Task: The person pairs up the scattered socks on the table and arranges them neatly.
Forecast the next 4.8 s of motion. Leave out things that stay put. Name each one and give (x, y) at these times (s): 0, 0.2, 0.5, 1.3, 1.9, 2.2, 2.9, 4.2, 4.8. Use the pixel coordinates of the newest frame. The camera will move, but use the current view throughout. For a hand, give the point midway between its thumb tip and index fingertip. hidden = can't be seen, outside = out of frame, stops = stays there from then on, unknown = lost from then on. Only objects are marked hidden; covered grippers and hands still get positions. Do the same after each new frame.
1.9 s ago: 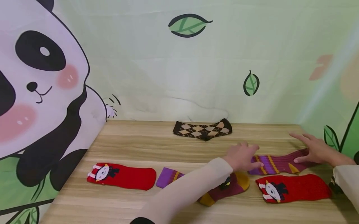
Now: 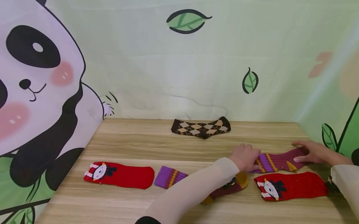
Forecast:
purple sock with yellow stripes: (283, 161) (283, 161) (283, 161) (283, 161) (283, 161) (283, 161) (282, 160) (281, 153) (280, 150)
left hand: (250, 159) (250, 159) (251, 159) (251, 160) (249, 162) (249, 160) (246, 155) (245, 152) (243, 150)
right hand: (283, 150) (282, 150) (283, 150) (288, 153) (288, 153) (290, 152) (295, 149) (300, 141) (299, 140)

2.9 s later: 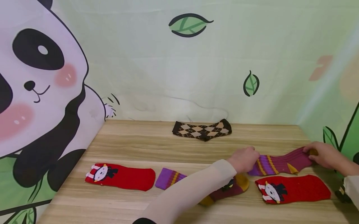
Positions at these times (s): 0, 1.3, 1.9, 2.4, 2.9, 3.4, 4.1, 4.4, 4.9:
purple sock with yellow stripes: (283, 163) (282, 156) (281, 152) (280, 150) (280, 148) (279, 146) (277, 145) (275, 145) (267, 145)
left hand: (247, 158) (247, 155) (244, 152) (245, 150) (245, 147) (244, 146) (240, 144) (236, 144) (228, 143)
right hand: (296, 151) (301, 144) (301, 143) (301, 141) (301, 139) (301, 138) (300, 137) (298, 136) (293, 136)

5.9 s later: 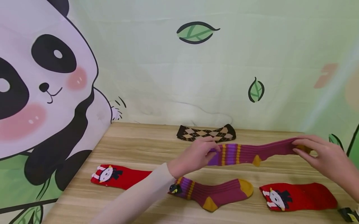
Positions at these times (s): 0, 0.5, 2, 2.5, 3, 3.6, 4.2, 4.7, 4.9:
purple sock with yellow stripes: (257, 153) (248, 154) (218, 162) (217, 164) (213, 171) (211, 182) (211, 188) stops
left hand: (213, 149) (204, 149) (176, 153) (174, 154) (170, 155) (169, 162) (170, 168) stops
right hand: (283, 147) (274, 149) (250, 159) (248, 162) (246, 166) (243, 173) (242, 180) (240, 182) (238, 181)

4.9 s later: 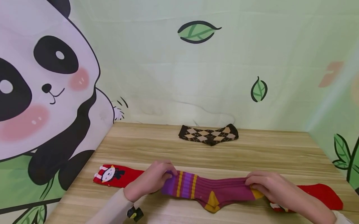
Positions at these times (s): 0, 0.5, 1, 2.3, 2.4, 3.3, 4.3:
left hand: (173, 171) (175, 168) (176, 169) (176, 170) (176, 170) (179, 168) (184, 184)

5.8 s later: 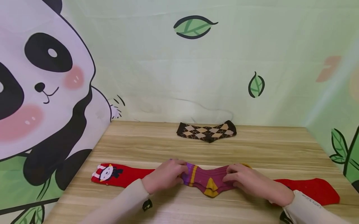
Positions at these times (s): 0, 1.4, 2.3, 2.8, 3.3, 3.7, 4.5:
purple sock with yellow stripes: (210, 177) (210, 154) (209, 147) stops
purple sock with yellow stripes: (210, 193) (212, 165) (211, 157) stops
left hand: (183, 173) (187, 153) (188, 145) stops
right hand: (222, 178) (222, 153) (220, 145) stops

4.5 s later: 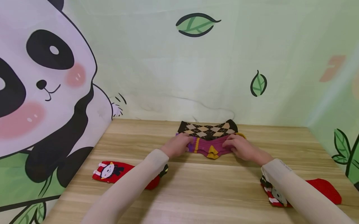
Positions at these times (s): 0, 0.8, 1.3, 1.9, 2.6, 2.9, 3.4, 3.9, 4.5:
left hand: (189, 144) (189, 144) (189, 144) (177, 143) (151, 146) (139, 149) (128, 152) (121, 156) (119, 161)
right hand: (221, 145) (221, 145) (217, 143) (200, 139) (180, 142) (171, 145) (156, 150) (144, 156) (141, 162)

